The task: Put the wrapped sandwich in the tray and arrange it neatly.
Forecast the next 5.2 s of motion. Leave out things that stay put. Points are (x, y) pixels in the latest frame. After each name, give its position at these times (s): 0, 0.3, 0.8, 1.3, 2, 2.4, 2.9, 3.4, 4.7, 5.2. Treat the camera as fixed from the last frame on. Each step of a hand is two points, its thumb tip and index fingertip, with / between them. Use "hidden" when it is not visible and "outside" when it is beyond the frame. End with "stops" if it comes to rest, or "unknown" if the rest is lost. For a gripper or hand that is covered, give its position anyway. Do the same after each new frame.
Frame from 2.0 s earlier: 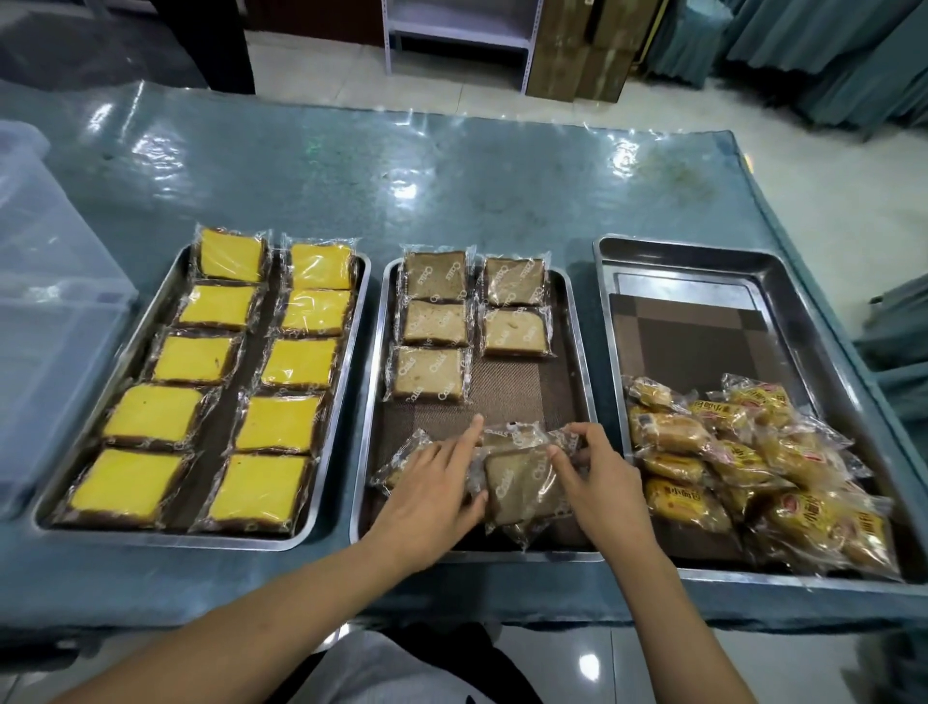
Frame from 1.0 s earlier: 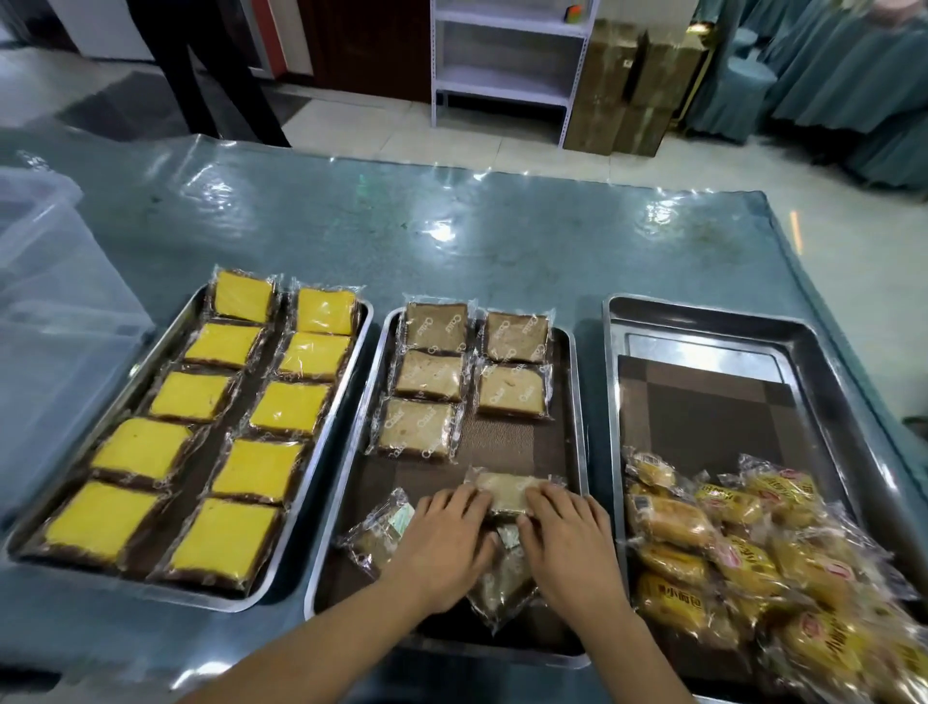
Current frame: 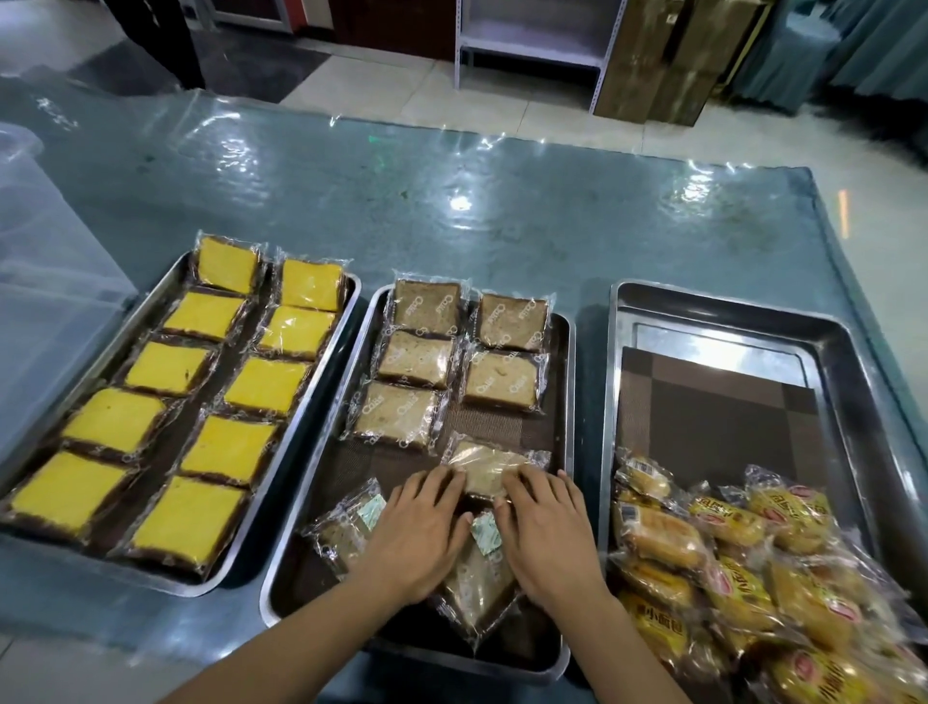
wrapped brown sandwich: (490, 470) (494, 450) (495, 433) stops
wrapped brown sandwich: (349, 533) (349, 533) (349, 533) (357, 537) (368, 543) (362, 539) (358, 538) (344, 555) (367, 500) (374, 479)
wrapped brown sandwich: (480, 578) (480, 578) (480, 578) (480, 578) (515, 550) (506, 566) stops
left hand: (471, 509)/(462, 466) (479, 481)/(470, 447) (478, 472)/(470, 439) (410, 522)/(416, 476) (322, 582)/(357, 527) (307, 584)/(338, 526) (303, 598)/(330, 545) (307, 550)/(314, 534) (334, 564)/(353, 512) (347, 535)/(361, 486)
right hand: (501, 495)/(503, 478) (503, 478)/(507, 452) (501, 462)/(509, 437) (470, 486)/(477, 451) (414, 568)/(411, 548) (345, 597)/(381, 552) (366, 588)/(376, 549) (374, 559)/(371, 547) (386, 560)/(390, 516) (386, 529)/(394, 483)

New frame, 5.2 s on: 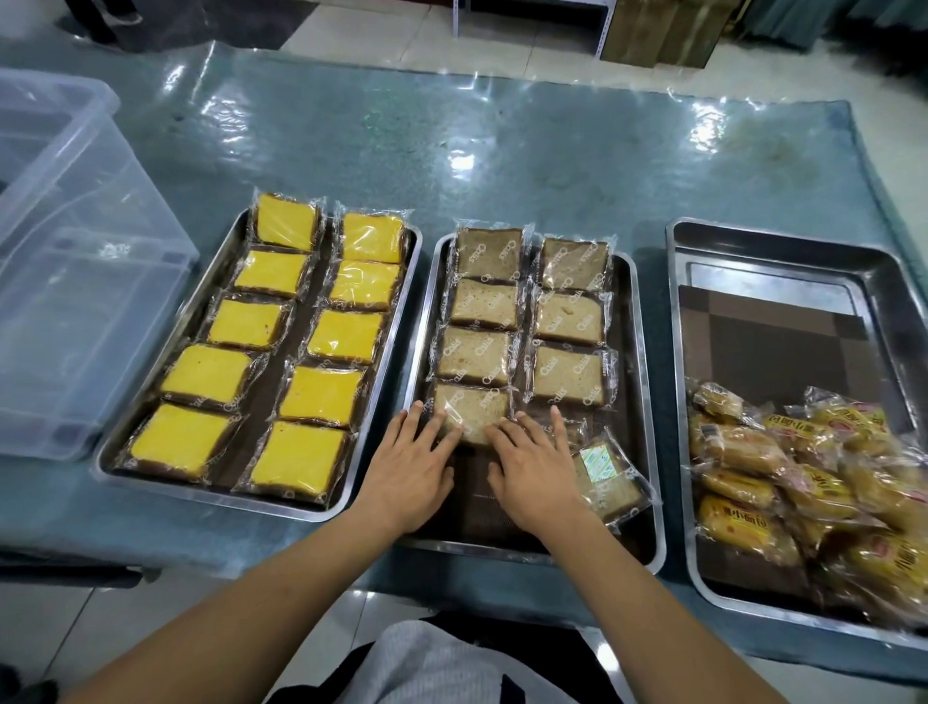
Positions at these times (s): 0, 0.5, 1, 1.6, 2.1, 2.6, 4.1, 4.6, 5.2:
wrapped brown sandwich: (605, 480) (576, 492) (586, 491) (580, 486) (563, 511) (538, 509) (448, 491) stops
left hand: (451, 463)/(455, 421) (480, 483)/(491, 434) (540, 552)/(574, 489) (534, 526)/(553, 476) (517, 497)/(503, 428) (509, 531)/(529, 488) (509, 515)/(507, 466) (534, 524)/(536, 465) (522, 510)/(526, 438)
right hand: (489, 456)/(488, 416) (582, 460)/(574, 426) (630, 527)/(619, 470) (625, 498)/(617, 480) (598, 470)/(602, 446) (566, 482)/(563, 477) (571, 518)/(591, 472) (601, 540)/(609, 491) (598, 471)/(594, 453)

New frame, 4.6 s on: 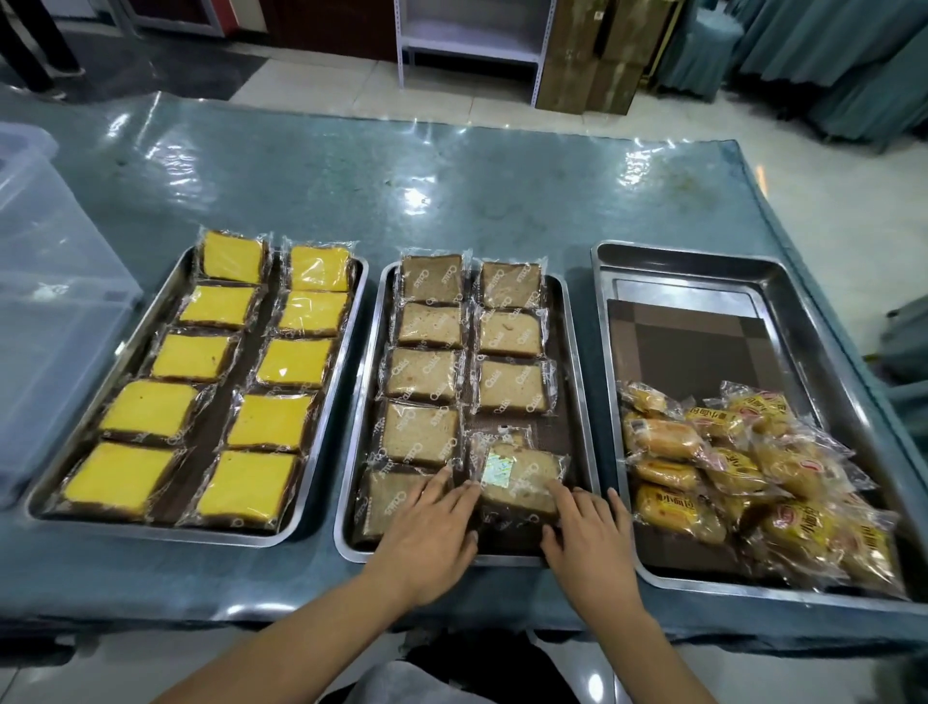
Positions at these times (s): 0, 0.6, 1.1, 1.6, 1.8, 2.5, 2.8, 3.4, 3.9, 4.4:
wrapped brown sandwich: (519, 478) (495, 458) (447, 489) (413, 490) (408, 486) (405, 489) stops
wrapped brown sandwich: hidden (479, 495) (479, 495) (479, 495) (468, 472) (496, 451) (519, 468) (523, 469) (522, 444) (518, 439)
left hand: (480, 524)/(480, 468) (466, 510)/(466, 440) (414, 490)/(394, 424) (394, 506)/(382, 447) (412, 523)/(426, 474) (441, 522)/(449, 483) (467, 515)/(479, 475) (500, 530)/(500, 486) (517, 502)/(514, 453) (501, 496)/(503, 448)
right hand: (548, 537)/(552, 489) (537, 468)/(533, 451) (481, 452)/(476, 444) (460, 473)/(465, 442) (462, 499)/(496, 457) (515, 483)/(511, 454) (553, 468)/(536, 455) (544, 454)/(533, 432) (543, 509)/(535, 478) (540, 495)/(536, 467)

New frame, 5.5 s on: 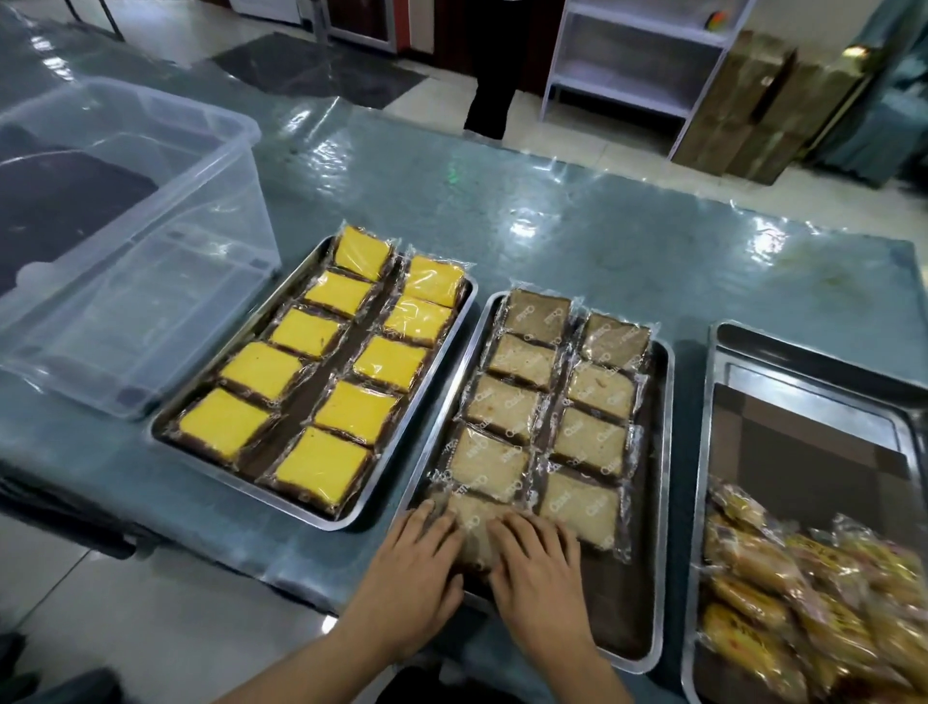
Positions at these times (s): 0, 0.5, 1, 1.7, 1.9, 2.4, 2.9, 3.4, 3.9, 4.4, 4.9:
wrapped brown sandwich: (476, 528) (536, 562) (569, 577) (571, 585) stops
left hand: (458, 588)/(457, 551) (502, 627)/(507, 580) (548, 636)/(555, 575) (505, 538)/(535, 492) (503, 531)/(524, 487) (503, 529)/(519, 488) (518, 432)/(532, 410) (525, 399)/(542, 366) (522, 403)/(529, 370) (544, 363)/(552, 328) (537, 361)/(544, 328)
right hand: (498, 567)/(494, 533) (546, 596)/(546, 568) (578, 617)/(576, 592) (576, 556)/(582, 509) (560, 545)/(577, 499) (564, 548)/(581, 506) (589, 466)/(598, 436) (579, 418)/(599, 384) (582, 421)/(601, 390) (593, 369)/(613, 343) (603, 367)/(621, 345)

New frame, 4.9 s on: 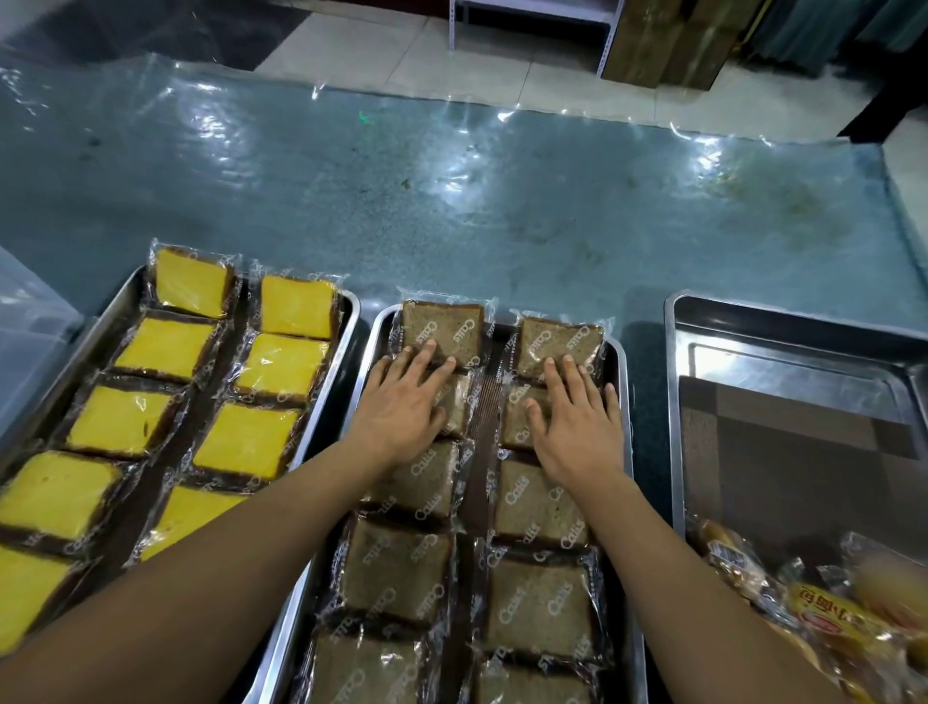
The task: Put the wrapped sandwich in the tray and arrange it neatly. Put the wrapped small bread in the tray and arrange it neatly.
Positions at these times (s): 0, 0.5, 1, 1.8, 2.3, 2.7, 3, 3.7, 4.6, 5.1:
left hand: (448, 400)/(452, 350) (447, 405)/(453, 354) (440, 456)/(440, 413) (370, 619)/(379, 555) (312, 661)/(317, 591) outside/(241, 633) outside outside outside outside
right hand: (533, 395)/(555, 355) (537, 398)/(554, 358) (523, 443)/(536, 396) (487, 577)/(493, 513) (428, 603)/(430, 527) (356, 623)/(347, 543) (236, 676)/(225, 598) outside/(37, 633) outside outside

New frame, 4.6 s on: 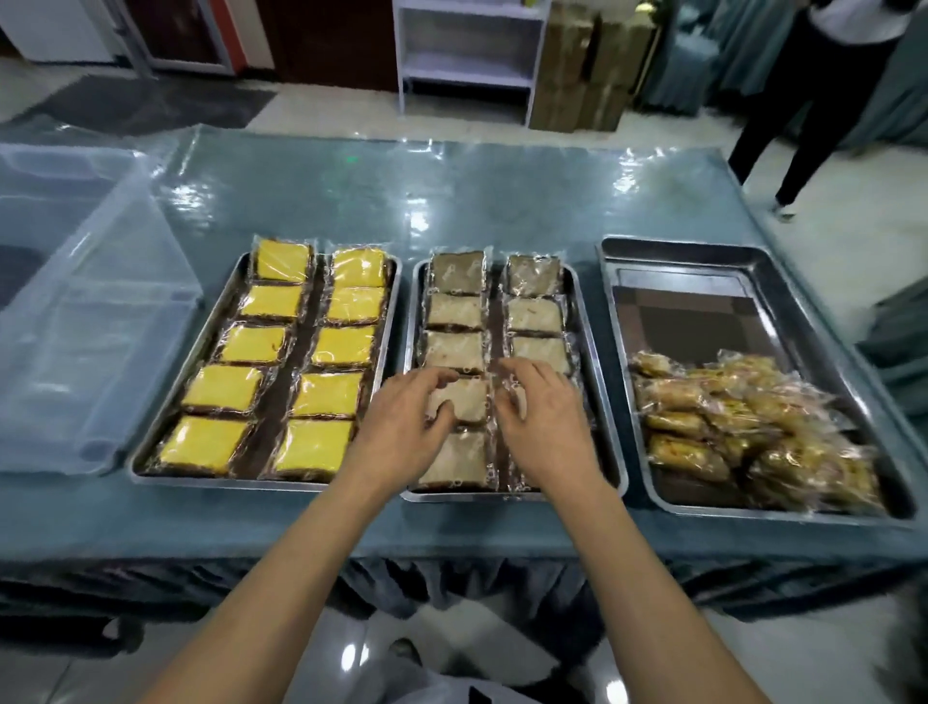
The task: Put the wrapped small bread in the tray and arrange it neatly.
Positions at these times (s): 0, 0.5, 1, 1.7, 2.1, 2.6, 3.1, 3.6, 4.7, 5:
small bread in yellow wrapper: (652, 364) (652, 364) (652, 364) (652, 364) (652, 364) (654, 363) (644, 355) (647, 361) (648, 341) (646, 339)
left hand: (450, 401)/(455, 374) (626, 423)/(630, 393) (729, 443)/(730, 413) (683, 362)/(682, 341) (675, 357)/(672, 345) (661, 372)/(667, 340) (655, 351)/(654, 336) (666, 368)/(655, 340) (643, 344)/(646, 333) (661, 346)/(651, 338)
right hand: (498, 394)/(502, 363) (678, 415)/(672, 384) (775, 435)/(768, 405) (732, 356)/(725, 337) (707, 345)/(699, 332) (697, 344)/(678, 340) (690, 357)/(668, 348) (691, 348)/(671, 333) (684, 342)/(669, 332) (682, 343)/(667, 321)

